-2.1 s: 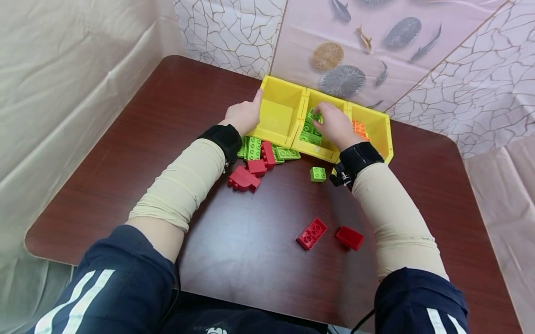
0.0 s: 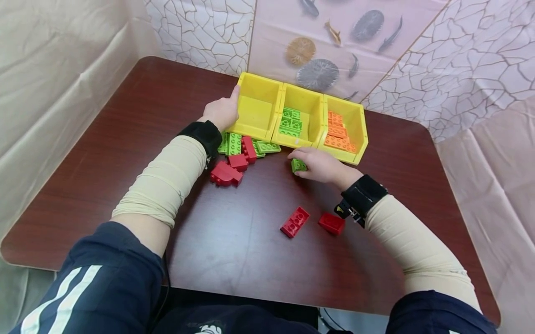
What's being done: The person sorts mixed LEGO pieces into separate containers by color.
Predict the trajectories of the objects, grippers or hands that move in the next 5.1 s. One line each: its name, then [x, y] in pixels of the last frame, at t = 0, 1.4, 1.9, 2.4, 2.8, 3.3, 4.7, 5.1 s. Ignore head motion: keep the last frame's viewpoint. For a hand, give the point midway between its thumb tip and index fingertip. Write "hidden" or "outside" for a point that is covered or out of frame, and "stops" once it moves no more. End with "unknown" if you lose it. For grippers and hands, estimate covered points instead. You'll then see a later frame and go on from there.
small square green brick: [298, 165] [302, 111] [296, 123] stops
green brick: [223, 144] [223, 144] [223, 144] [223, 144] [223, 144] [223, 144] [229, 141] [241, 157]
long green brick: [234, 144] [234, 144] [234, 144] [234, 144] [234, 144] [234, 144] [234, 144] [251, 160]
long red brick: [248, 148] [248, 148] [248, 148] [248, 148] [248, 148] [248, 148] [248, 148] [268, 169]
square red brick: [238, 162] [238, 162] [238, 162] [238, 162] [238, 162] [238, 162] [238, 162] [244, 179]
left hand: [242, 98] [242, 98] [242, 98] [243, 98] [242, 98] [243, 98] [232, 143] [248, 159]
right hand: [296, 165] [306, 113] [305, 118] [305, 119] [333, 114] [366, 127] stops

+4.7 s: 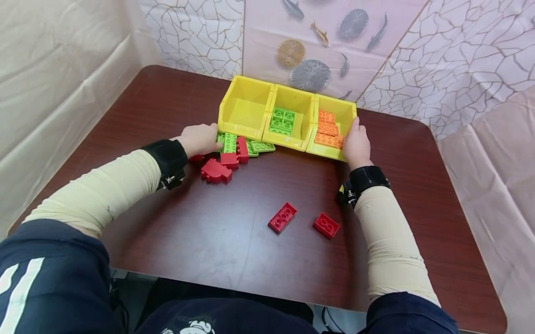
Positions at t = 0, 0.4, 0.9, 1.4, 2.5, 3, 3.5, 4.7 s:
green brick: [221, 140] [232, 155] [244, 158] [236, 153] [292, 127] [288, 128] stops
long green brick: [230, 144] [243, 159] [253, 165] stops
long red brick: [242, 149] [259, 168] [268, 174] stops
square red brick: [229, 161] [236, 177] [240, 182] stops
left hand: [224, 142] [238, 157] [246, 160] [241, 156] [296, 127] [291, 130] [284, 138] [278, 148]

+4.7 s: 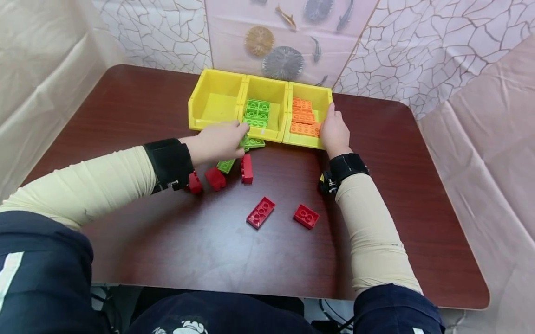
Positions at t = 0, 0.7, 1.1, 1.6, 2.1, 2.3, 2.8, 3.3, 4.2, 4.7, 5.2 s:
green brick: [245, 141] [266, 95] [267, 96] [268, 98] [268, 100] [262, 100] [262, 100] [262, 100] [262, 100] hidden hidden
long green brick: [226, 165] [226, 165] [226, 165] [226, 165] [226, 165] [226, 165] [226, 165] [230, 161] [252, 112] [267, 96] [267, 98]
left hand: [250, 142] [269, 96] [266, 95] [266, 96] [262, 102] [261, 102] [257, 118] [238, 159] [255, 120] [270, 94] [270, 95]

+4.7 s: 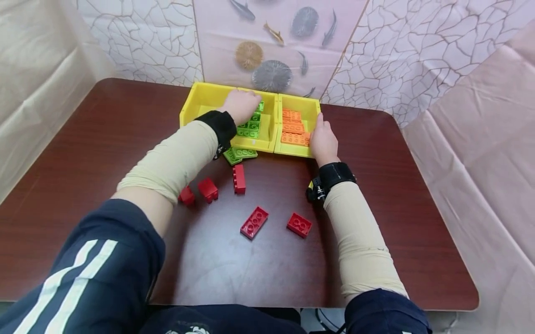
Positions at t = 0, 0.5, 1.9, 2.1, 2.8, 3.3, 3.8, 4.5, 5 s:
long green brick: [245, 153] [245, 153] [250, 153] [247, 155] [248, 146] [251, 131] [251, 130] stops
long green brick: [232, 156] [232, 156] [232, 156] [232, 156] [232, 156] [232, 156] [232, 156] [232, 156] [221, 160]
left hand: [260, 105] [260, 106] [251, 152] [246, 155] [245, 147] [248, 132] [246, 131] [236, 141] [228, 161]

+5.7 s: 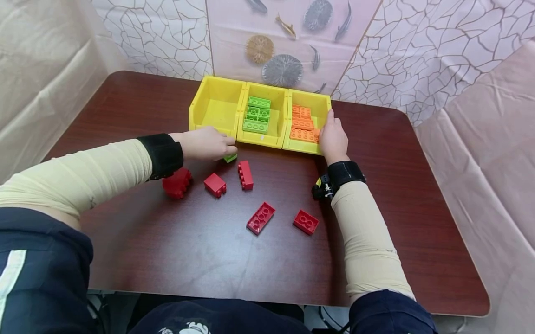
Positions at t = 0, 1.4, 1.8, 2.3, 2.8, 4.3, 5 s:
long green brick: [230, 156] [267, 111] [262, 115] [262, 115] [256, 115] stops
small red brick: hidden hidden hidden hidden hidden [164, 160] [176, 137]
left hand: [232, 155] [272, 112] [268, 116] [266, 117] [266, 116] [170, 157] [182, 141]

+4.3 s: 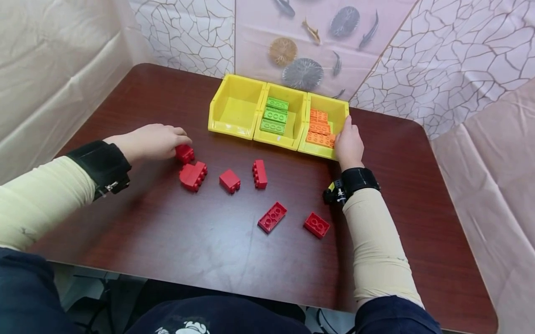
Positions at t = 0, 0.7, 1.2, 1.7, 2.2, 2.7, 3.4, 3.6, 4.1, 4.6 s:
small red brick: [185, 153] [198, 132] [234, 116] [244, 118] [246, 121] stops
left hand: [190, 151] [204, 136] [236, 121] [247, 122] [248, 124] [245, 125] [231, 127] [212, 138] [192, 175] [197, 174]

